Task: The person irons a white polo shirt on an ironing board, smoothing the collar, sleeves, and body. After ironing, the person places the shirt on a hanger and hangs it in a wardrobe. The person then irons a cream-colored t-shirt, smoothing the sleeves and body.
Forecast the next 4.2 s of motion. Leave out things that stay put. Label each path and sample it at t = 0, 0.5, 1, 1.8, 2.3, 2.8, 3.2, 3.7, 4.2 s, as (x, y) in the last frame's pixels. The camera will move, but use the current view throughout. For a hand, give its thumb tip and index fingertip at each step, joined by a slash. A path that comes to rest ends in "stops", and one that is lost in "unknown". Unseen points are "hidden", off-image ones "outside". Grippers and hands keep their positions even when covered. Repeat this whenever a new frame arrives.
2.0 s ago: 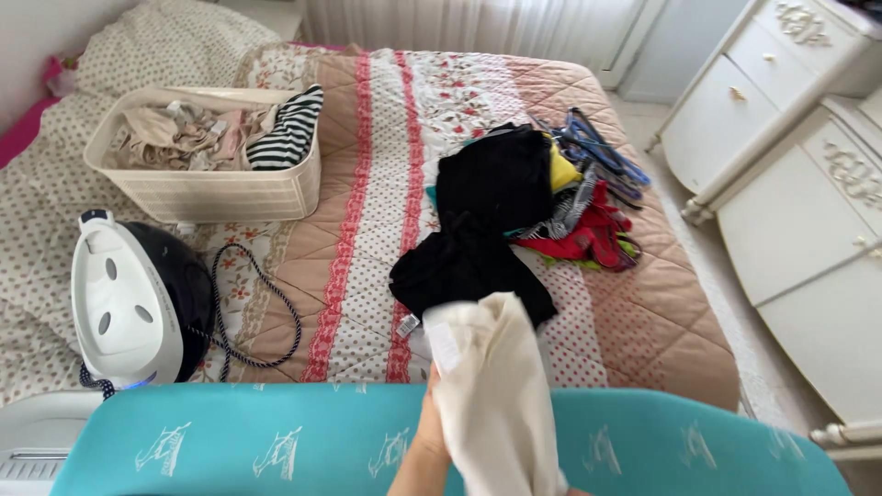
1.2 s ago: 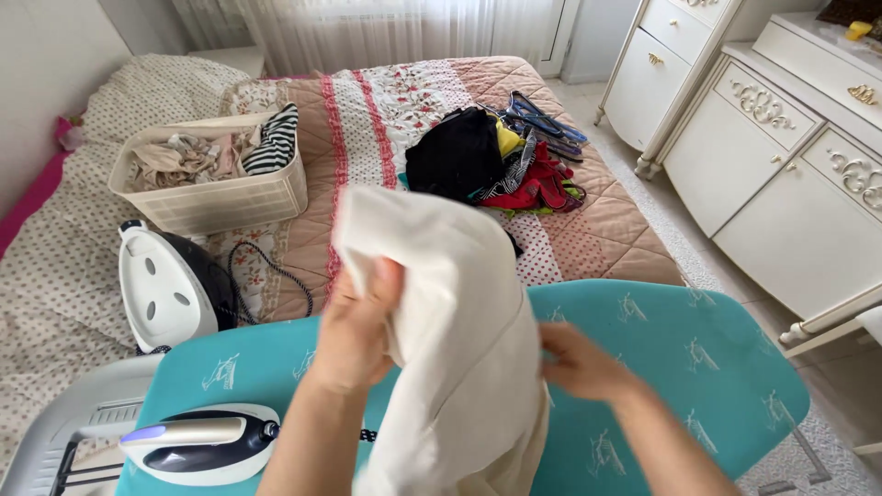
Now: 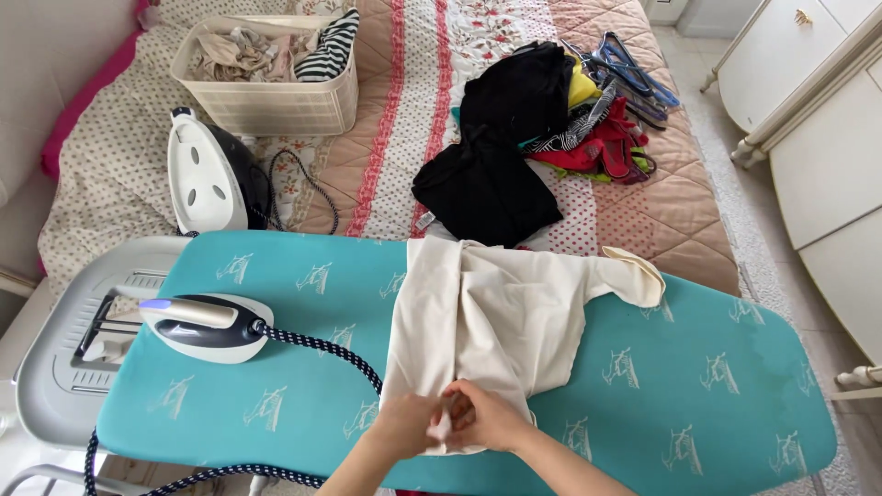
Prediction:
cream t-shirt: (489, 331) (502, 326) (520, 312) (607, 275) (565, 323) (516, 378) (507, 358) (513, 351) (480, 346)
left hand: (433, 431)/(435, 418) (461, 334)/(467, 329) (468, 285)/(475, 271) unknown
right hand: (449, 443)/(446, 403) (498, 358)/(492, 338) (642, 277)/(631, 272) (436, 339)/(432, 327) unknown

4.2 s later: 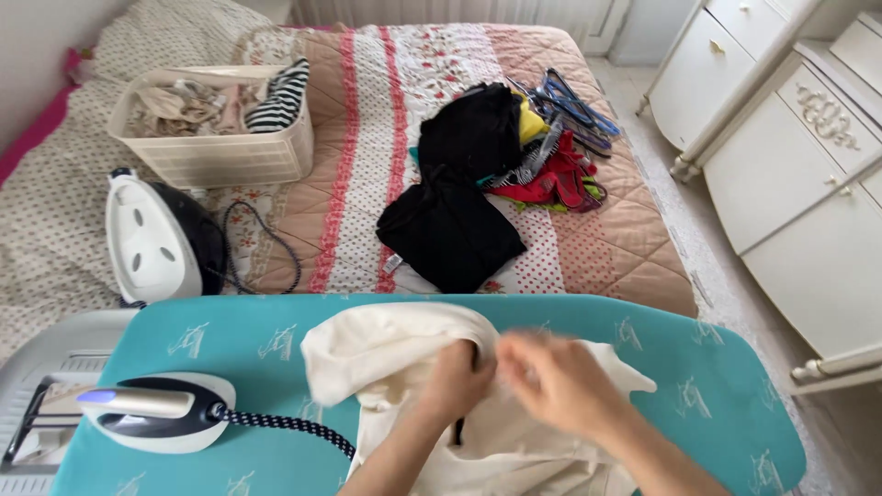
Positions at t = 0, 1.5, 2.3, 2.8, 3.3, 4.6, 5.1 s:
cream t-shirt: (462, 406) outside outside outside outside hidden (515, 438)
left hand: (496, 361)/(481, 346) (57, 379)/(55, 362) (173, 384)/(185, 357) outside (271, 334)/(256, 300) unknown
right hand: (500, 386)/(495, 374) outside (794, 417)/(829, 421) unknown

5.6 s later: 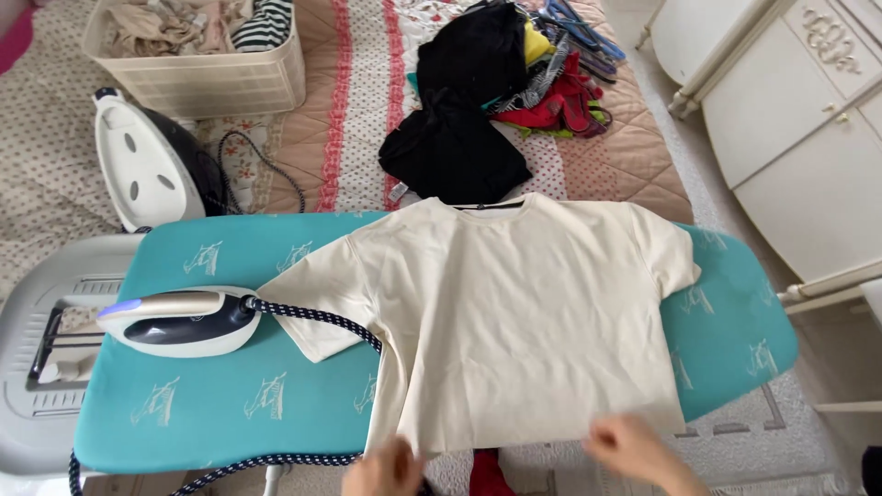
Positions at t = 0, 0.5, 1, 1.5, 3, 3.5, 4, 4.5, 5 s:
cream t-shirt: (517, 328) (524, 315) (509, 291) (485, 283) (481, 280) (483, 300) (521, 275) (541, 265) (531, 278)
left hand: (415, 426)/(396, 427) (306, 345)/(304, 355) (334, 334)/(327, 343) (359, 348)/(342, 343) (508, 238)/(485, 212) (608, 248)/(604, 223) (653, 235)/(653, 233) (669, 242)/(667, 233) (625, 234)/(622, 218)
right hand: (588, 442)/(606, 446) (432, 393)/(437, 332) (376, 291)/(355, 261) (328, 266)/(329, 220) (538, 248)/(546, 214) (664, 292)/(676, 288) (703, 303)/(698, 307) (710, 270)/(739, 242) (684, 251)/(688, 226)

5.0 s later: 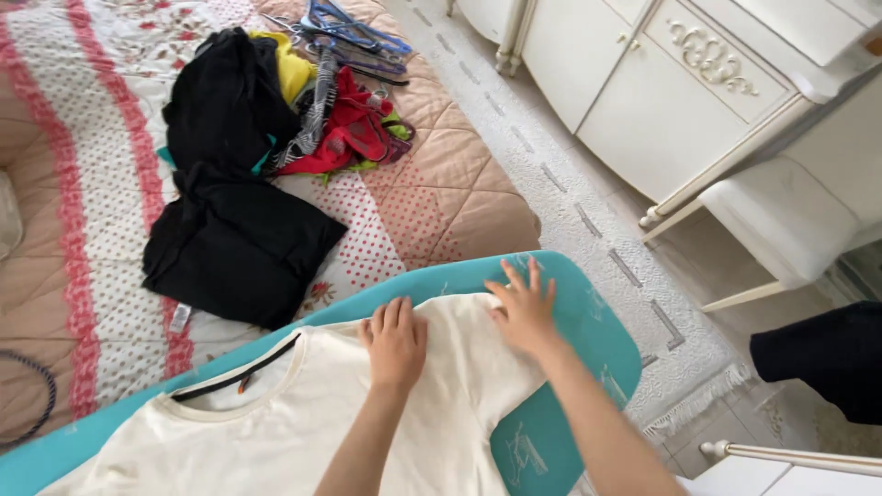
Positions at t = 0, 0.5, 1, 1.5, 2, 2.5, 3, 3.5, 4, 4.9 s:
cream t-shirt: (324, 434) (313, 433) (292, 450) (300, 451) (299, 467) outside outside outside outside outside
white and navy steam iron: outside outside outside outside outside outside outside outside outside (224, 468)
left hand: (425, 319)/(416, 301) (409, 320)/(404, 299) (387, 352)/(359, 314) (443, 364)/(435, 328) (467, 391)/(445, 332) (227, 477)/(174, 460) outside (53, 475)/(63, 466) outside outside
right hand: (499, 303)/(492, 276) (466, 327)/(470, 290) (437, 360)/(434, 314) (510, 332)/(518, 328) (480, 354)/(499, 321) (342, 383)/(334, 336) outside/(141, 455) outside/(90, 456) outside outside/(142, 492)

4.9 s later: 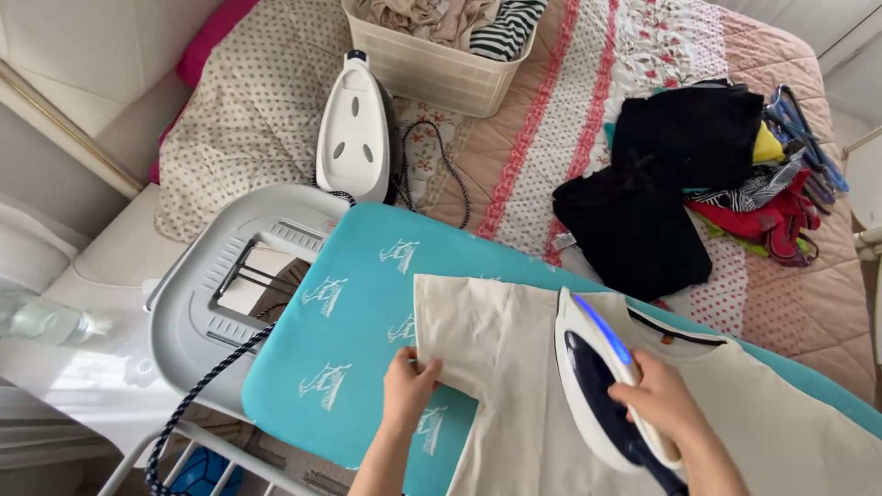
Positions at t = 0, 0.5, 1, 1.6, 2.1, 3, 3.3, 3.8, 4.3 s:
cream t-shirt: (627, 427) (653, 424) (650, 430) (617, 414) (615, 398) (628, 410) (624, 410) (628, 421) (637, 428)
white and navy steam iron: (613, 383) (557, 367) (636, 395) (484, 339) (493, 359) (548, 374) (491, 382) (482, 343) (459, 345)
left hand: (437, 360)/(426, 361) (423, 363)/(393, 367) (417, 367)/(392, 372) (417, 376)/(392, 382) (491, 432)/(485, 428) (426, 286)/(423, 272) (422, 290)/(414, 282) (420, 287)/(405, 288) (402, 271)/(389, 279)
right hand: (607, 384)/(614, 359) (573, 373)/(576, 362) (642, 392)/(646, 387) (503, 341)/(491, 329) (522, 360)/(508, 349) (551, 367)/(552, 366) (503, 356)/(503, 363) (484, 317)/(485, 330) (457, 317)/(460, 329)

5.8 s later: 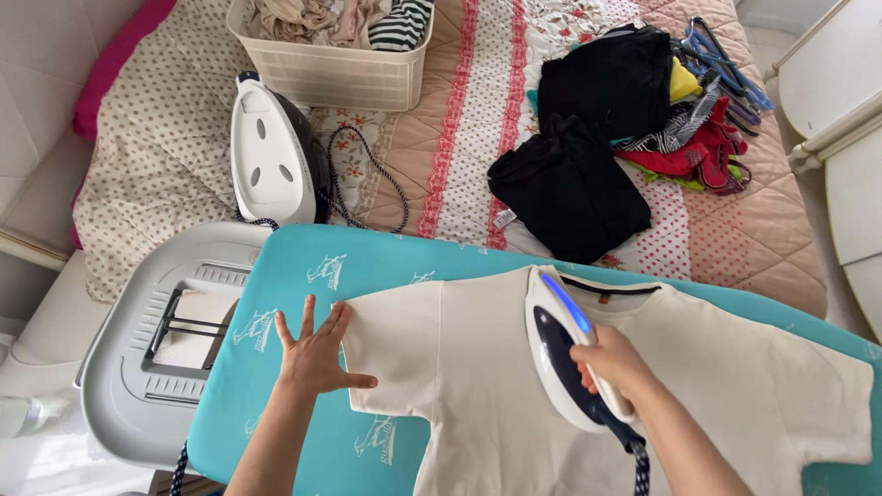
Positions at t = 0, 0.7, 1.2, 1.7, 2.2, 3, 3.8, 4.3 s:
cream t-shirt: (606, 400) (606, 407) (611, 408) (608, 416) (608, 416) (608, 416) (603, 390) (610, 381)
white and navy steam iron: (576, 351) (531, 379) (522, 430) (519, 485) (593, 389) (632, 348) (653, 351) (612, 310)
left hand: (373, 398)/(343, 307) (424, 396)/(414, 407) (415, 448)/(399, 454) (379, 472)/(374, 467) outside/(431, 390) (503, 310)/(492, 274) (538, 273)/(539, 269) (527, 257)/(521, 257)
right hand: (572, 353)/(573, 349) (554, 384)/(544, 361) (543, 423)/(530, 408) (541, 482)/(528, 470) (609, 386)/(605, 371) (654, 354)/(651, 344) (678, 356)/(674, 337) (621, 310)/(623, 306)

